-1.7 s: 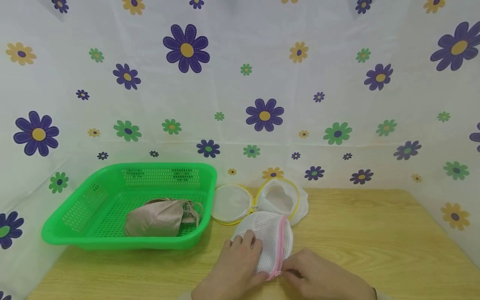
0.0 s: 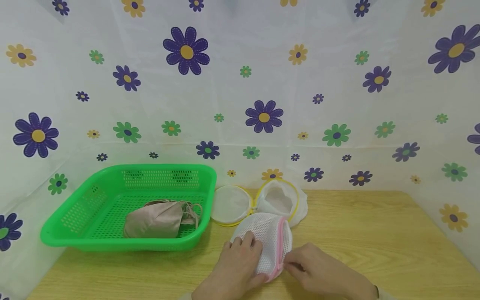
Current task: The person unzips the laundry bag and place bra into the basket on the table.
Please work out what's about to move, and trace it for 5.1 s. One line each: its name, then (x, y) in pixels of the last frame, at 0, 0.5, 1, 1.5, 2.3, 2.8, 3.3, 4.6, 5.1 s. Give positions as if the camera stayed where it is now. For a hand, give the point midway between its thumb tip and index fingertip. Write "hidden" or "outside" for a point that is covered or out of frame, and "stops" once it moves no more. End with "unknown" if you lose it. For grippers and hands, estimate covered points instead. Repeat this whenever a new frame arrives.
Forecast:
right hand: (275, 265) (276, 261) (277, 257) (278, 254) (277, 246) (276, 244) (275, 241) (274, 236) (275, 230)

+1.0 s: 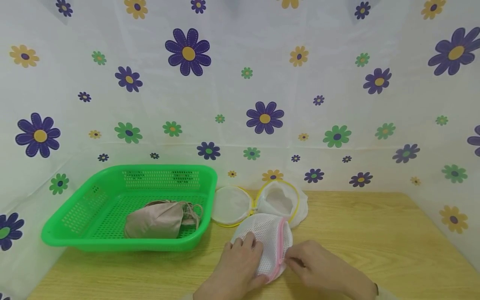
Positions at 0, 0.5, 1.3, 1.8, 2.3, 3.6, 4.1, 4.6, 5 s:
right hand: (278, 258) (279, 255) (277, 247) (276, 244) (275, 241) (275, 236) (275, 231) (276, 226) (278, 222)

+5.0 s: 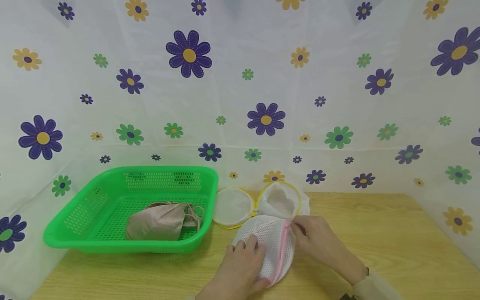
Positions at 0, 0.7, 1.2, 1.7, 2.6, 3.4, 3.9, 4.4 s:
white mesh laundry bag with pink zipper: (269, 243) (268, 242) (270, 247) (269, 247) (271, 246) (257, 240) (255, 240) (253, 240)
left hand: (257, 260) (255, 260) (249, 251) (247, 252) (252, 242) (236, 230) (233, 229) (231, 230)
right hand: (279, 224) (283, 226) (287, 226) (288, 223) (284, 229) (260, 252) (254, 254) unknown

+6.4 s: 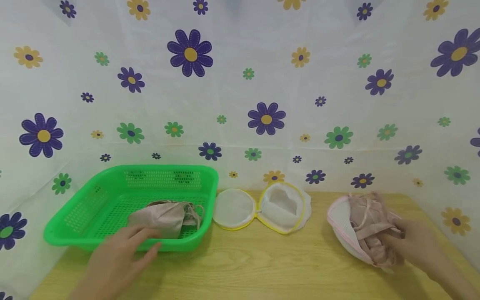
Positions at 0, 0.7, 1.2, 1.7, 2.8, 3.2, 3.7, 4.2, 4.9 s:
white mesh laundry bag with pink zipper: (348, 229) (352, 224) (358, 219) (377, 218) stops
beige-pink satin bra: (373, 227) (377, 223) (383, 216) (385, 213) (394, 195) (385, 191) (350, 188) (311, 191) (269, 196)
right hand: (363, 222) (368, 220) (375, 216) (378, 208) (383, 200) (372, 194) (341, 192) (307, 192) (268, 196)

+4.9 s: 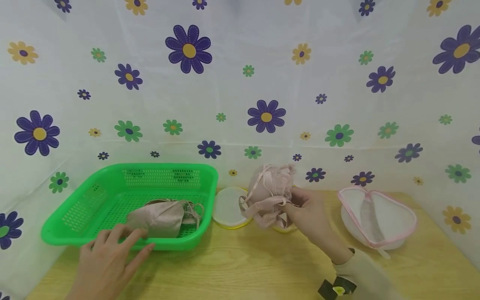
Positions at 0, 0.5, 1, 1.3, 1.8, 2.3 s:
beige-pink satin bra: (269, 195) (242, 189) (210, 176) (194, 178) (178, 200) (182, 201)
right hand: (268, 195) (244, 192) (210, 185) (196, 190) (181, 207) (194, 206)

